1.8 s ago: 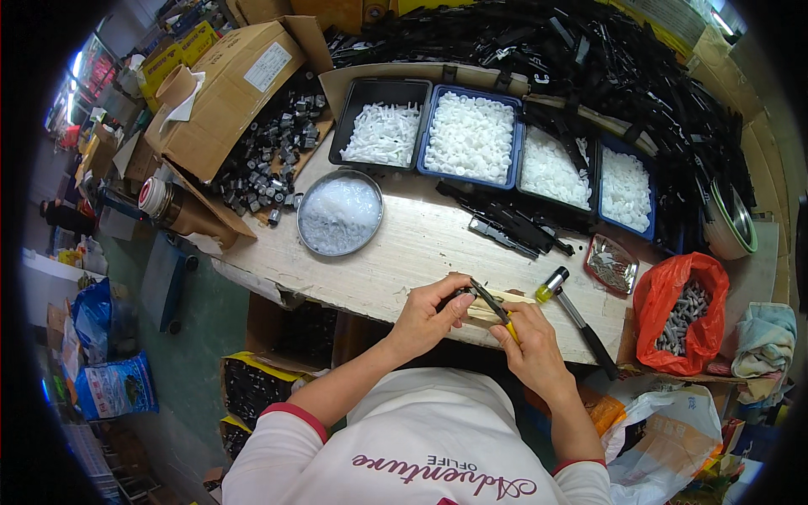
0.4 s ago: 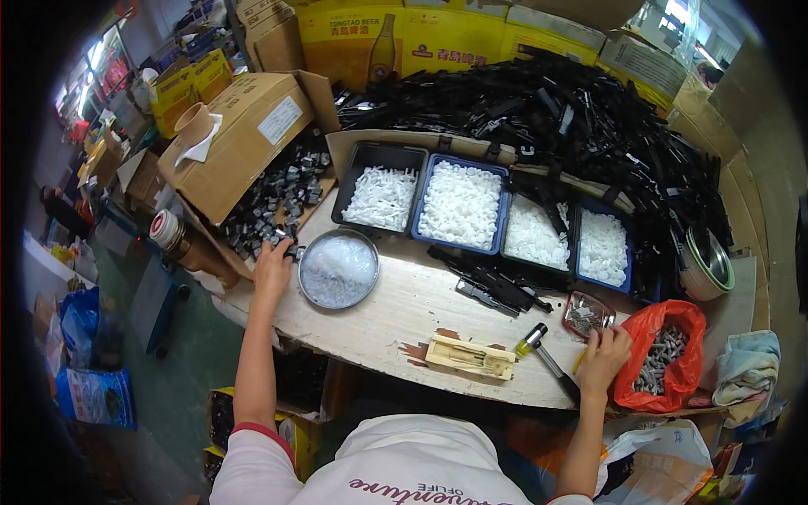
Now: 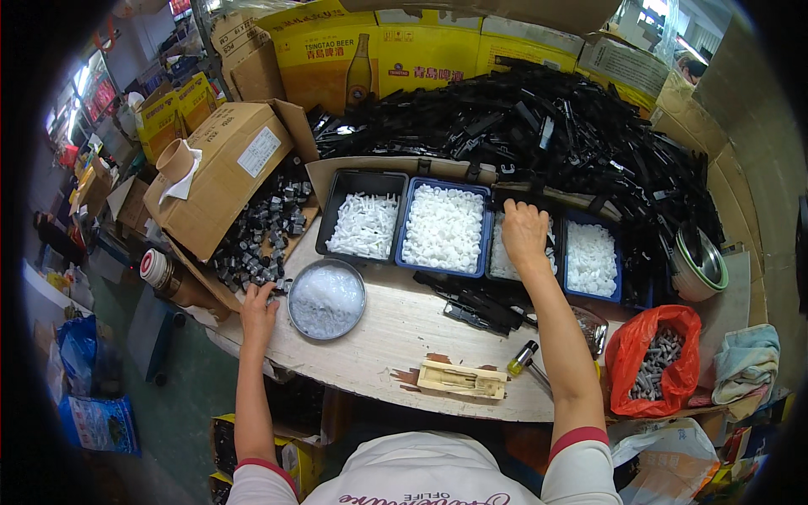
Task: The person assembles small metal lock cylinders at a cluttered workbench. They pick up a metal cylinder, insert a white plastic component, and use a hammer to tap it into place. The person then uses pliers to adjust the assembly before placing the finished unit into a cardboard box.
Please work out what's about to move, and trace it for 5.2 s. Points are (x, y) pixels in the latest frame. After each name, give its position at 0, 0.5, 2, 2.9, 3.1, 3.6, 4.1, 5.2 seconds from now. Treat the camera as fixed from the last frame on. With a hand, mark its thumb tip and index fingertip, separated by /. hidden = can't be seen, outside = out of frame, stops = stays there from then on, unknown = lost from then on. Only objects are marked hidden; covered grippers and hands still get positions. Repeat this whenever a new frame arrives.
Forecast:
long black plastic housing: hidden (530, 253) (450, 377) (454, 377) (458, 378) (465, 380) stops
small gray metal cylinder: (270, 297) (266, 314) (429, 373) stops
small white plastic gear: hidden hidden hidden hidden hidden hidden (452, 241) (455, 356)
left hand: (275, 306)/(271, 288) (272, 321)/(267, 305) (430, 370)/(432, 363) (438, 370)/(432, 365) (438, 368)/(433, 362) (480, 253)/(473, 243) (454, 243)/(456, 243) (451, 362)/(455, 339)
right hand: (512, 219)/(511, 215) (537, 270)/(533, 264) (458, 387)/(449, 373) (456, 383)/(450, 361) (469, 372)/(466, 357) (569, 332)/(574, 324) (574, 323)/(572, 318) (467, 352)/(467, 344)

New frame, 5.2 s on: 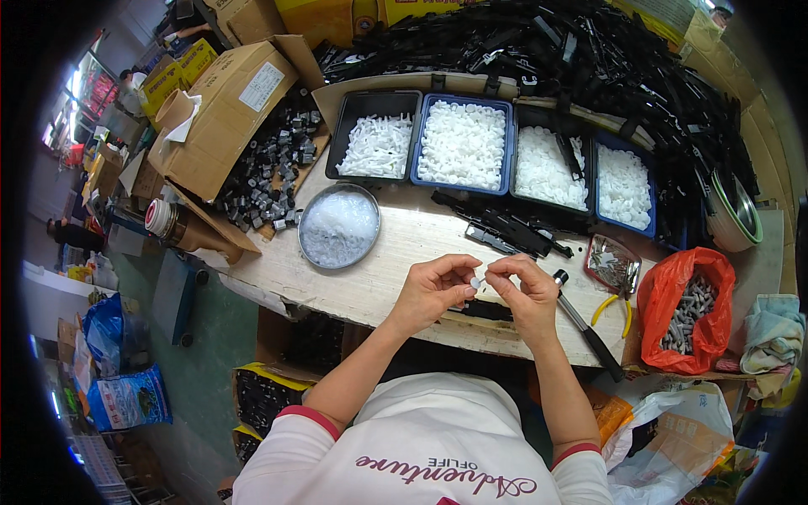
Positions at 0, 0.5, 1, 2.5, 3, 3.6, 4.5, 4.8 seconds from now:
small white plastic gear: (477, 283) (470, 282) (470, 295) (467, 308) (467, 308) hidden hidden hidden
small white plastic component: hidden hidden hidden hidden (522, 235) (493, 301) (480, 307) (480, 308)
thin metal pin: (484, 280) (481, 277) (475, 294) hidden hidden hidden hidden hidden
thin metal pin: hidden hidden hidden hidden (576, 256) (498, 296) hidden hidden
left hand: (473, 290)/(478, 264) (469, 290)/(474, 272) (466, 297)/(469, 282) (537, 184)/(533, 180) (525, 224)/(528, 226) (486, 297)/(498, 293) (475, 319)/(479, 293) (475, 322)/(480, 299)
right hand: (491, 278)/(491, 269) (485, 283)/(486, 273) (480, 294)/(484, 291) (604, 258)/(603, 253) (586, 262)/(586, 256) (520, 302)/(504, 289) (496, 314)/(495, 308) (494, 318)/(489, 309)

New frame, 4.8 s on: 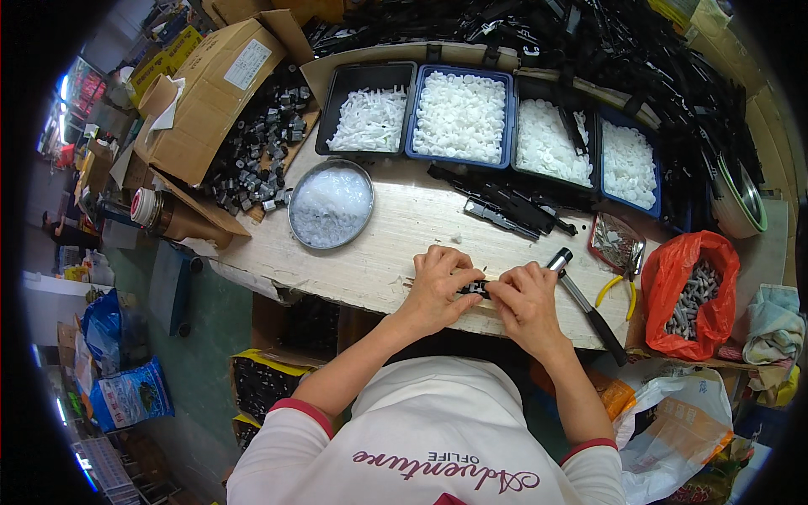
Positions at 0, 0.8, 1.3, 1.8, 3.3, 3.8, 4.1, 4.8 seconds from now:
small white plastic component: hidden hidden (636, 171) (566, 241) (484, 289) stops
thin metal pin: hidden hidden hidden (571, 245) (489, 289) hidden hidden hidden
left hand: (475, 302)/(481, 278) (621, 201)/(618, 194) (634, 181)/(630, 177) (552, 234)/(563, 225) (472, 293)/(472, 287) (476, 297)/(477, 291) (480, 296)/(483, 284) (450, 227)/(456, 209)
right hand: (496, 298)/(491, 289) (600, 247)/(606, 239) (604, 244)/(606, 238) (586, 254)/(586, 248) (501, 297)/(503, 292) (491, 298)/(495, 294) (566, 271)/(564, 262) (687, 291)/(695, 278)

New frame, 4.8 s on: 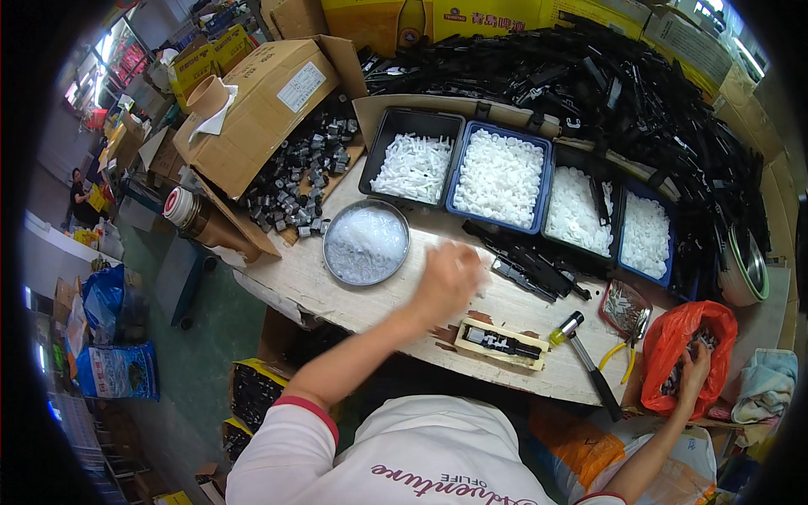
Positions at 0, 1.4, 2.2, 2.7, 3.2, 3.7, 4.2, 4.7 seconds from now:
gray plastic tube: hidden (690, 342) (500, 328) (498, 336) (522, 346) stops
left hand: (477, 280)/(485, 265) (381, 259)/(380, 258) (473, 310)/(475, 306) (493, 321)/(494, 318) (498, 347)/(506, 328) (499, 348)/(507, 331) (490, 349)/(503, 345) (491, 348)/(504, 344)
right hand: (686, 355)/(695, 342) (690, 338)/(706, 320) (503, 339)/(507, 327) (516, 352)/(516, 336) (536, 361)/(541, 347) (527, 358)/(530, 343) (542, 356)/(537, 344) (535, 368)/(529, 350)

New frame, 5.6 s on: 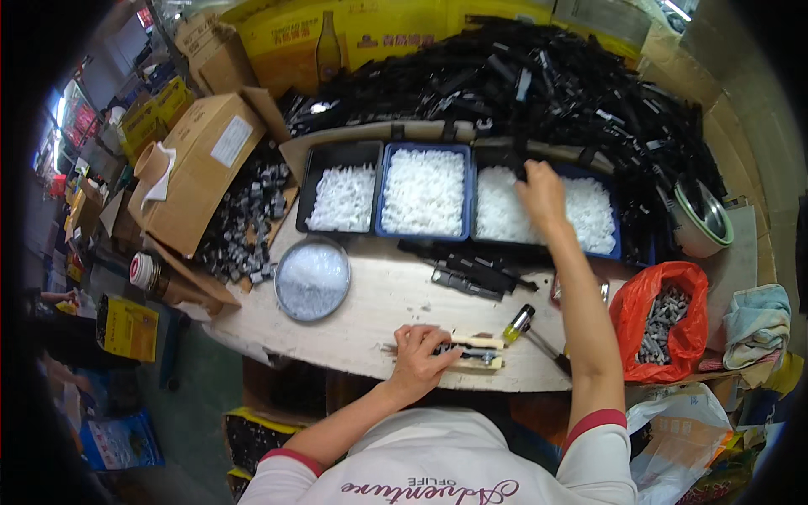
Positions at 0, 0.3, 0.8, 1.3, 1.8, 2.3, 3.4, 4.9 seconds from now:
yellow-handled pliers: (586, 330) (586, 330) (586, 330) (586, 330) (586, 330) (586, 330) (586, 330) (602, 338)
yellow-tipped mallet with black handle: (545, 347) (545, 347) (545, 347) (549, 355) (540, 386) (528, 391) (494, 357) (543, 347)
long black plastic housing: (463, 353) (463, 353) (463, 353) (463, 353) (463, 353) (463, 353) (463, 353) (419, 351)
long black plastic cover: (523, 168) (517, 292) (467, 351) (462, 350) (460, 349) (461, 347) (444, 346) (420, 348)
left hand: (448, 358)/(460, 353) (451, 347)/(451, 323) (433, 359)/(443, 339) (420, 359)/(448, 347) (430, 358)/(456, 348) (432, 360)/(458, 350) (404, 361)/(397, 316) (428, 318)/(435, 305)
right hand: (519, 182)/(528, 171) (512, 299)/(513, 276) (529, 327)/(532, 311) (534, 342)/(539, 326) (521, 364)/(523, 349) (499, 372)/(508, 368) (454, 340)/(466, 340) (594, 339)/(604, 335)

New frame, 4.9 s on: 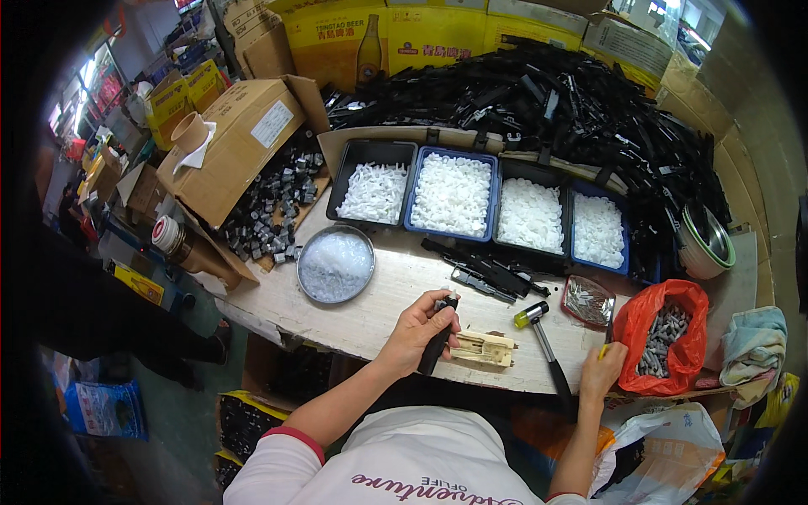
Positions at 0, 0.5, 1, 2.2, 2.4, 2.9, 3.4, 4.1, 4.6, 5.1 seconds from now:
yellow-handled pliers: (605, 347) (484, 355) (473, 359) (583, 343) (596, 340) hidden hidden hidden hidden hidden
left hand: (448, 308)/(455, 298) (455, 343)/(462, 329) (450, 349)/(450, 330) (281, 272)/(280, 252) (283, 268)/(281, 247) (290, 269)/(289, 261) (289, 277)/(290, 262) (289, 276)/(290, 263) (289, 280)/(291, 267) (290, 283)/(290, 269)
right hand: (597, 351)/(607, 348) (484, 373)/(492, 366) (473, 376)/(481, 370) (582, 321)/(590, 320) (552, 293)/(557, 285) (441, 167)/(443, 164) (405, 124)/(402, 109) (508, 62)/(507, 59) (411, 81)/(410, 73) (411, 98)/(416, 88)

